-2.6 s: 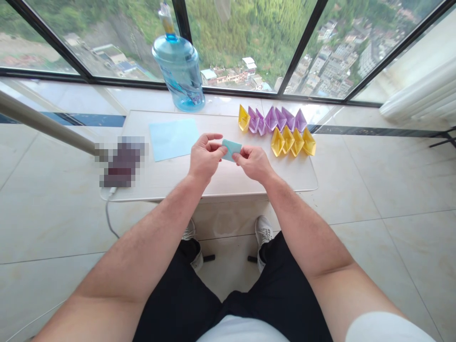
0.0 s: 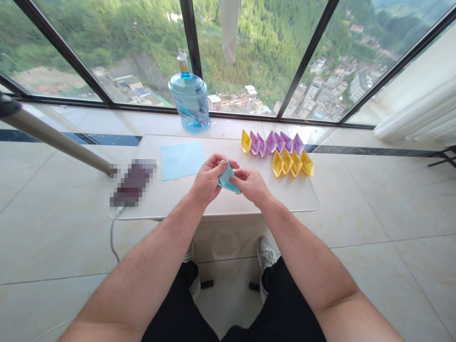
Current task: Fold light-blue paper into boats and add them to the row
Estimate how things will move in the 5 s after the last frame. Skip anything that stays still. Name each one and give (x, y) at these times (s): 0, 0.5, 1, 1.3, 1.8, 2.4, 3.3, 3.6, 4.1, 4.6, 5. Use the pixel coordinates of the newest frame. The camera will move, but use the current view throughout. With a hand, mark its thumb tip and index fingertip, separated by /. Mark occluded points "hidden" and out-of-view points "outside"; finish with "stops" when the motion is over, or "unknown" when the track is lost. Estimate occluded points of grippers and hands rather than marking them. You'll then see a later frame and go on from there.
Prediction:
light-blue paper boat: (228, 179) (230, 185) (226, 183) (221, 177) (227, 175) (231, 173) (225, 166) (230, 166) (235, 170) stops
left hand: (231, 161)/(224, 163) (234, 162)/(229, 166) (226, 159)/(224, 166) (221, 157)/(218, 164) (221, 159)/(226, 160) (231, 171)/(230, 165) (223, 166)/(220, 157) (224, 160)/(225, 161) (234, 170)/(231, 165) stops
right hand: (228, 178)/(230, 178) (226, 179)/(232, 188) (224, 185)/(227, 193) (222, 187)/(223, 198) (234, 178)/(233, 184) (239, 172)/(235, 172) (233, 176)/(231, 167) (239, 172)/(238, 169) (239, 171)/(240, 165) (239, 172)/(240, 168) (240, 172)/(239, 170)

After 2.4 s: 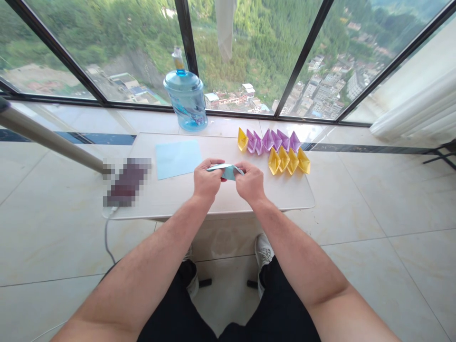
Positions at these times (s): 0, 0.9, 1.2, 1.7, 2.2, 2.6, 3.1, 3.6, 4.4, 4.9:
left hand: (226, 170)/(225, 163) (218, 164)/(215, 156) (219, 158)/(221, 160) (229, 168)/(226, 163) (229, 167)/(225, 164) (228, 166)/(223, 168) (228, 168)/(225, 169) (229, 171)/(227, 173) (233, 173)/(230, 176) (225, 176)/(228, 176)
right hand: (234, 171)/(231, 170) (229, 174)/(226, 165) (234, 170)/(233, 167) (234, 169)/(235, 163) (235, 170)/(235, 167) (235, 170)/(235, 168) (236, 169)/(236, 168) (235, 169)/(236, 172) (233, 172)/(232, 176) (236, 174)/(238, 178)

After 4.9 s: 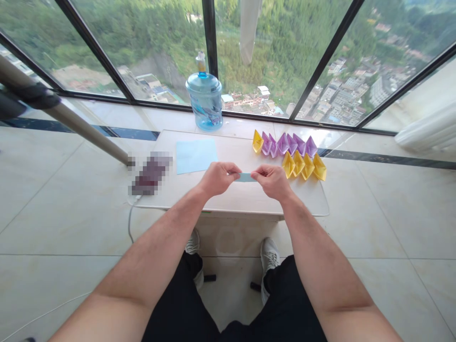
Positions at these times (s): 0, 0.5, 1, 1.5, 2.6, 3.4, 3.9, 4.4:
light-blue paper boat: (245, 177) (243, 176) (243, 181) (243, 180) (241, 179) (237, 169) stops
left hand: (239, 175)/(241, 175) (236, 174)/(239, 173) (239, 181)/(236, 184) (237, 179)/(234, 182) (233, 179)/(235, 184) (235, 160)/(230, 159) (239, 165)/(235, 165) (237, 164)/(233, 164)
right hand: (250, 174)/(252, 178) (251, 174)/(253, 178) (248, 178)/(248, 182) (248, 178)/(247, 181) (248, 180)/(246, 188) (242, 174)/(242, 174) (241, 179)/(239, 180) (243, 187)/(242, 190)

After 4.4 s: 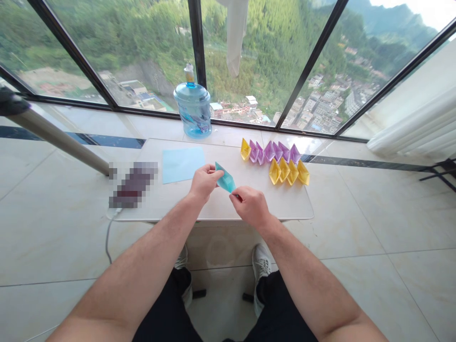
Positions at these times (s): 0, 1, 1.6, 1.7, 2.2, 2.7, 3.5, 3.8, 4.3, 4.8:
light-blue paper boat: (225, 179) (267, 169) stops
light-blue paper sheet: (183, 164) (183, 164) (183, 164) (183, 164) (183, 164) (183, 164) (183, 164) (182, 161) (226, 163) (228, 176)
left hand: (226, 173)/(222, 172) (236, 178)/(233, 175) (235, 179)/(232, 175) (235, 179)/(232, 175) (230, 181)/(230, 178) (192, 178)/(192, 170) (195, 181)/(190, 178) (196, 178)/(189, 166) (200, 183)/(199, 183) (218, 176)/(216, 173)
right hand: (232, 195)/(232, 198) (267, 181)/(268, 184) (267, 180)/(268, 181) (267, 179)/(268, 180) (245, 186)/(248, 191) (207, 170)/(205, 171) (200, 169)/(202, 170) (205, 167)/(204, 167) (242, 174)/(243, 175) (252, 182)/(251, 177)

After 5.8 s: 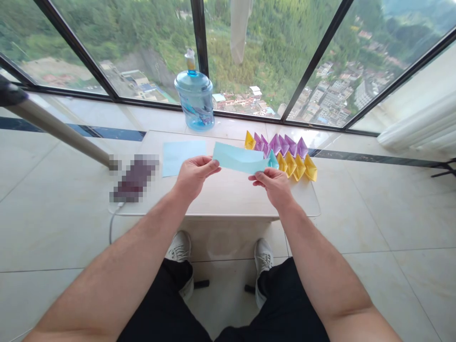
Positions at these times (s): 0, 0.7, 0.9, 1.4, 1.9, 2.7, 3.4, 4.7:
light-blue paper sheet: (240, 160) (239, 159) (238, 160) (238, 161) (238, 161) (238, 162) (235, 161) (238, 198)
left hand: (222, 163)/(218, 164) (221, 161)/(213, 164) (219, 161)/(211, 162) (220, 162)/(211, 160) (219, 161)/(211, 161) (219, 161)/(211, 160) (216, 160)/(208, 158) (236, 168)/(231, 176)
right hand: (256, 172)/(256, 176) (255, 169)/(258, 175) (254, 170)/(257, 176) (254, 170)/(257, 176) (254, 170)/(257, 177) (253, 171)/(257, 177) (257, 169)/(258, 168) (244, 171)/(247, 179)

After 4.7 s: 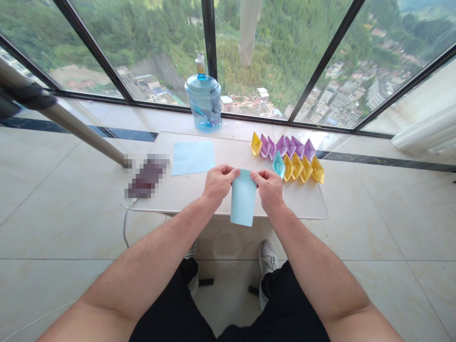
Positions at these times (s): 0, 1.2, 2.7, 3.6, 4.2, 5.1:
light-blue paper sheet: (244, 198) (251, 190) (250, 189) (240, 190) (244, 190) (242, 193)
left hand: (243, 169)/(237, 176) (248, 177)/(244, 184) (241, 182)/(234, 188) (225, 177)/(224, 175) (237, 190)/(243, 185) (237, 190)/(245, 186)
right hand: (250, 172)/(253, 179) (261, 167)/(263, 175) (260, 170)/(265, 176) (251, 178)/(253, 182) (250, 185)/(249, 182) (251, 196)/(242, 190)

